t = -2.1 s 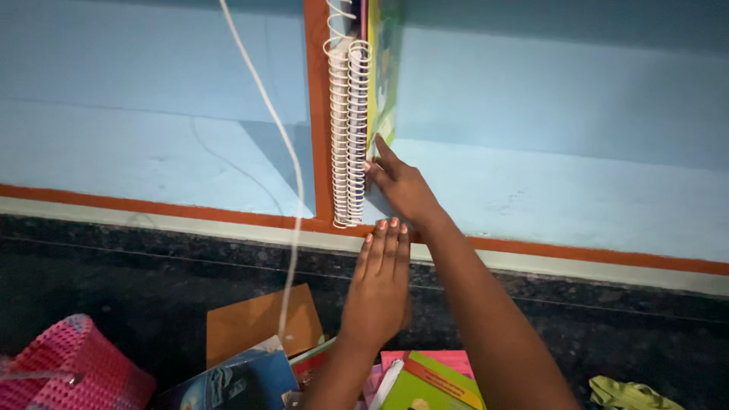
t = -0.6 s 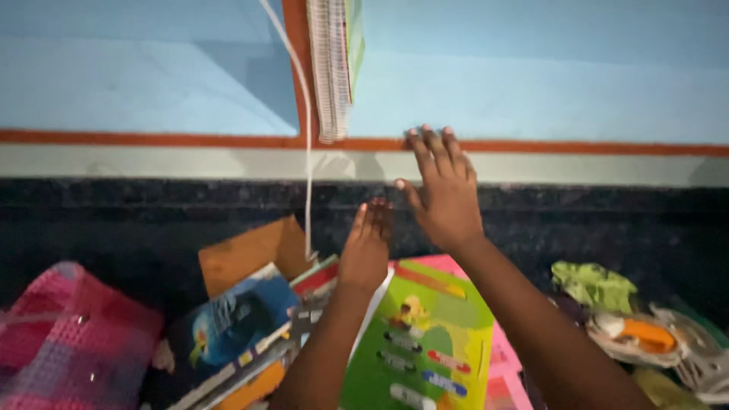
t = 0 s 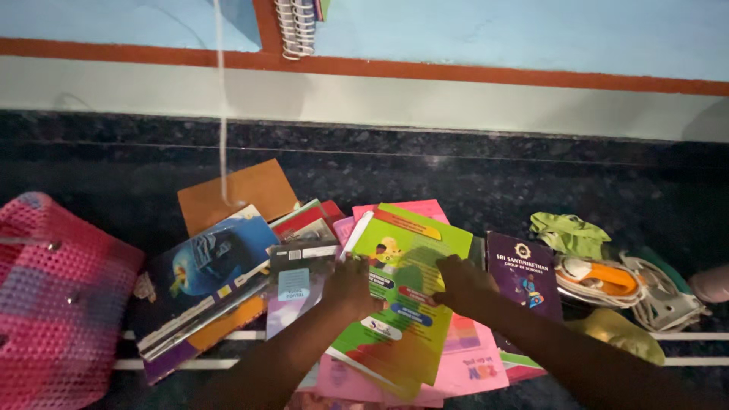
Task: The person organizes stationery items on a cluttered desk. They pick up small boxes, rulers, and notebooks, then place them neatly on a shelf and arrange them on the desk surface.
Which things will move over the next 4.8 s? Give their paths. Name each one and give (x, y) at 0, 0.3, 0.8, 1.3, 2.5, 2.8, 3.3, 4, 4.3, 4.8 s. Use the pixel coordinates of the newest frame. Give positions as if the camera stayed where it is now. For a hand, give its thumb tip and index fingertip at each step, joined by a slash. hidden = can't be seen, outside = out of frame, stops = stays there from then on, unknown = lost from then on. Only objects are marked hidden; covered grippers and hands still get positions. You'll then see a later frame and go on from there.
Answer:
green and yellow school folder: (401, 290) (399, 292) (391, 286) (387, 286) (390, 191) (397, 159) outside outside outside outside
left hand: (387, 307)/(367, 258) (374, 310)/(353, 260) (367, 264)/(341, 252) (365, 279)/(348, 254) (327, 178)/(315, 173) (322, 146)/(312, 144) (325, 92)/(285, 34) (347, 62)/(341, 1) (350, 74)/(350, 21) (350, 88)/(347, 22)
right hand: (432, 302)/(442, 273) (432, 307)/(442, 273) (433, 271)/(446, 240) (431, 273)/(447, 246) (440, 230)/(428, 213) (452, 222)/(443, 200) (445, 106)/(444, 82) outside outside outside

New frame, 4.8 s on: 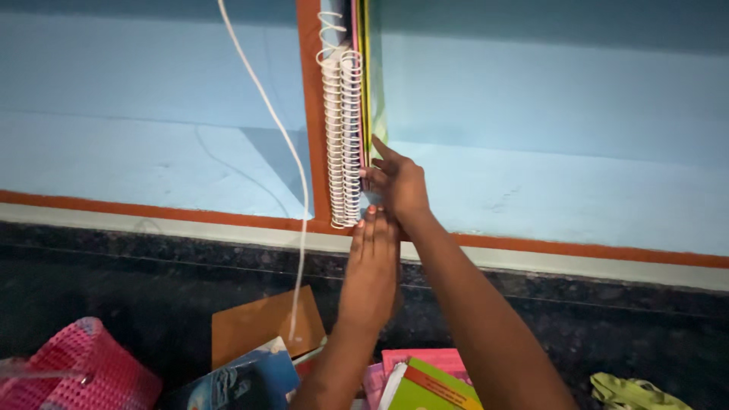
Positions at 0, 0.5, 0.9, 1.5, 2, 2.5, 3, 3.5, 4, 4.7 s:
green and yellow school folder: (372, 80) (366, 87) (371, 114) stops
green and yellow school folder: (433, 389) (433, 389) (433, 389) (433, 389) (433, 389) outside outside outside outside (453, 386)
left hand: (390, 264)/(386, 213) (385, 270)/(382, 213) (385, 272)/(383, 212) (384, 270)/(384, 215) (394, 304)/(396, 264) outside/(418, 375) outside/(437, 398) (459, 389)/(448, 387) (460, 392)/(467, 388) (445, 343)/(444, 335)
right hand: (363, 171)/(376, 135) (366, 174)/(371, 136) (363, 192)/(388, 160) (403, 218)/(405, 192) (433, 310)/(425, 272) outside/(478, 395) (478, 403)/(478, 399) (464, 393)/(450, 386) (464, 396)/(454, 402) (481, 387)/(479, 373)

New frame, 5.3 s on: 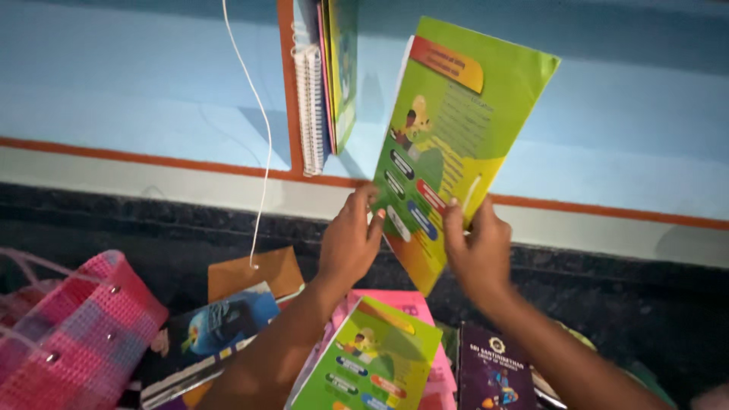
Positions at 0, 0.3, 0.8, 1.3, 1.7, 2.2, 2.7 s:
green and yellow school folder: (450, 148) (436, 106) (397, 55) (342, 40) (330, 52) (346, 50) (356, 54)
left hand: (381, 212)/(372, 190) (382, 192)/(374, 165) (389, 177)/(379, 141) (345, 159)/(336, 129) (337, 145)/(327, 127) (347, 142)/(338, 112) (353, 144)/(343, 111)
right hand: (452, 203)/(458, 194) (439, 148)/(445, 137) (399, 115)/(415, 82) (339, 142)/(342, 125) (345, 165)/(342, 131) (349, 149)/(349, 115) (350, 147)/(357, 122)

